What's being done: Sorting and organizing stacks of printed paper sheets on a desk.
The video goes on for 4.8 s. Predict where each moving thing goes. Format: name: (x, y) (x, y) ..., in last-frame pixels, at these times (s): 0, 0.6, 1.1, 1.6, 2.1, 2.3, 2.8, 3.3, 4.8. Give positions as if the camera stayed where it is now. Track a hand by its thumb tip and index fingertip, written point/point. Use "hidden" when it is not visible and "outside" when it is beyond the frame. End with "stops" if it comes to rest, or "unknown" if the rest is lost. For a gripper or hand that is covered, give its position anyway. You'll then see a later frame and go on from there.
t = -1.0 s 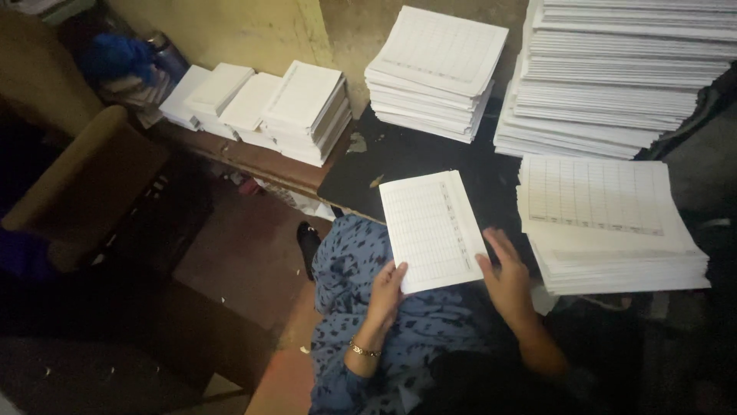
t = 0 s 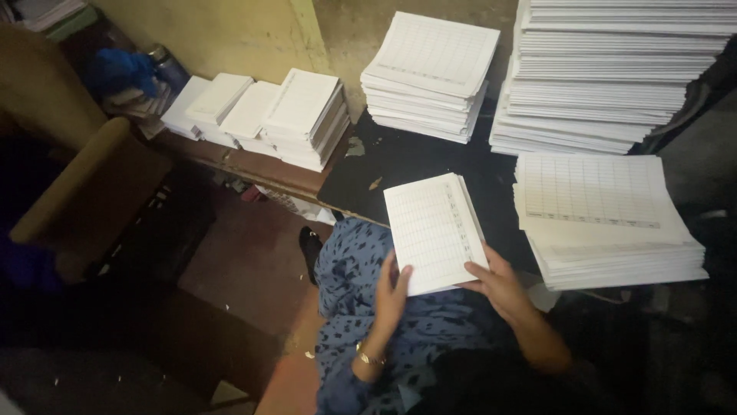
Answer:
bundle of printed sheets: (435, 233) (438, 235) (428, 240) (425, 240) (435, 235) (434, 234) (434, 237) (431, 231) (454, 186)
printed paper sheet: (599, 201) (600, 200) (482, 219) (440, 237) hidden hidden hidden hidden hidden
left hand: (413, 266)/(395, 249) (402, 276)/(394, 245) (393, 268)/(388, 241) (392, 269)/(404, 266) (416, 287)/(414, 255) (416, 285)/(411, 253) (397, 274)/(404, 271) (419, 282)/(417, 255) (414, 204)/(410, 189)
right hand: (466, 264)/(473, 242) (500, 227)/(529, 202) (512, 272)/(480, 267) (484, 281)/(471, 270) (488, 282)/(484, 270) (485, 281)/(484, 270) (478, 293)/(479, 265) (477, 251)/(453, 237) (476, 218)/(480, 211)

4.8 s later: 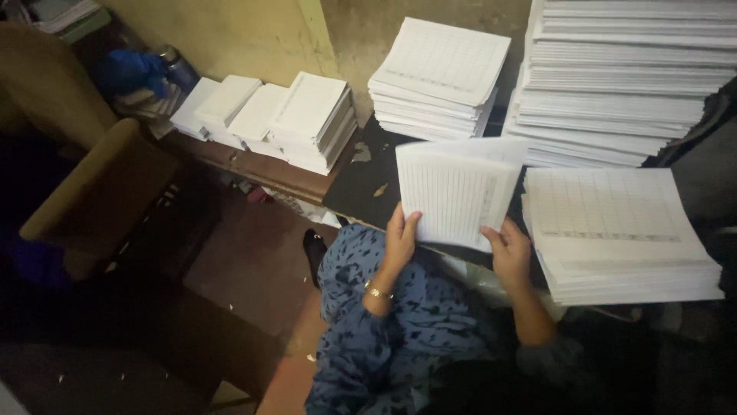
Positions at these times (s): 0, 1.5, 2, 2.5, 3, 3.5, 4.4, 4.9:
bundle of printed sheets: (457, 194) (434, 243) (436, 246) (434, 245) (426, 238) (443, 242) (448, 241) (435, 245)
left hand: (416, 211)/(413, 196) (443, 288)/(436, 263) (451, 289)/(449, 287) (408, 287)/(409, 254) (418, 287)/(421, 256) (444, 302)/(448, 271) (409, 280)/(413, 249) (448, 313)/(434, 264)
right hand: (479, 226)/(484, 219) (473, 264)/(476, 243) (480, 261)/(468, 250) (454, 273)/(466, 241) (544, 265)/(553, 217) (474, 265)/(483, 236) (474, 266)/(485, 234) (556, 266)/(564, 224)

